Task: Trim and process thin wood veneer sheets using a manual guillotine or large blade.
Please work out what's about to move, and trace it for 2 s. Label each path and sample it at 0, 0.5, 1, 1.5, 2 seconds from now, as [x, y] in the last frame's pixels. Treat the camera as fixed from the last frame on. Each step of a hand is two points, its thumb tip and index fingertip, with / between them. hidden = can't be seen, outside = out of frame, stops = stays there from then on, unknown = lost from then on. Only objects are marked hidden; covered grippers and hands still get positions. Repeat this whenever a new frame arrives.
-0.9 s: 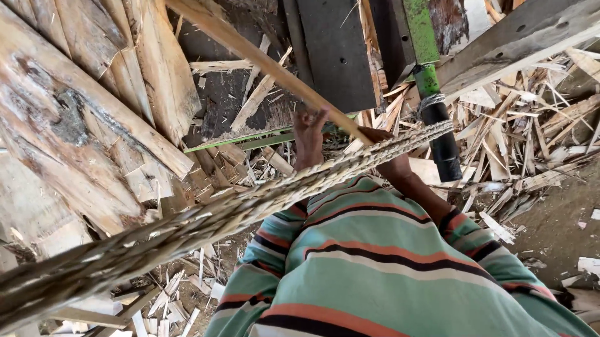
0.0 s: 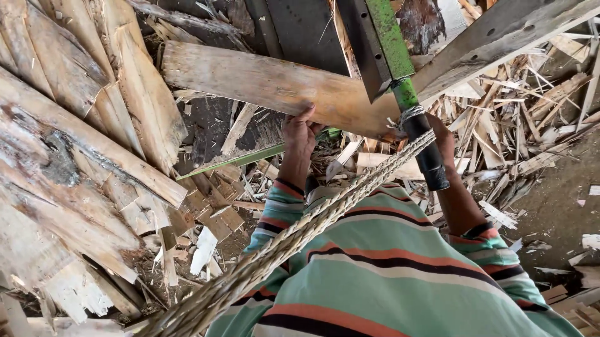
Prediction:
thin wood veneer strip: [281, 87] [213, 103] [216, 95] [219, 91] [210, 110]
green guillotine blade lever with black handle: [397, 66] [397, 66] [370, 75] [388, 53] [366, 82]
left hand: [312, 105]/[306, 100] [297, 114]/[292, 115] [256, 91]/[250, 92] [264, 88]/[259, 92] [254, 104]/[253, 106]
right hand: [416, 129]/[420, 113] [422, 136]/[417, 127] [387, 166]/[390, 142] [414, 147]/[414, 125] [381, 174]/[387, 163]

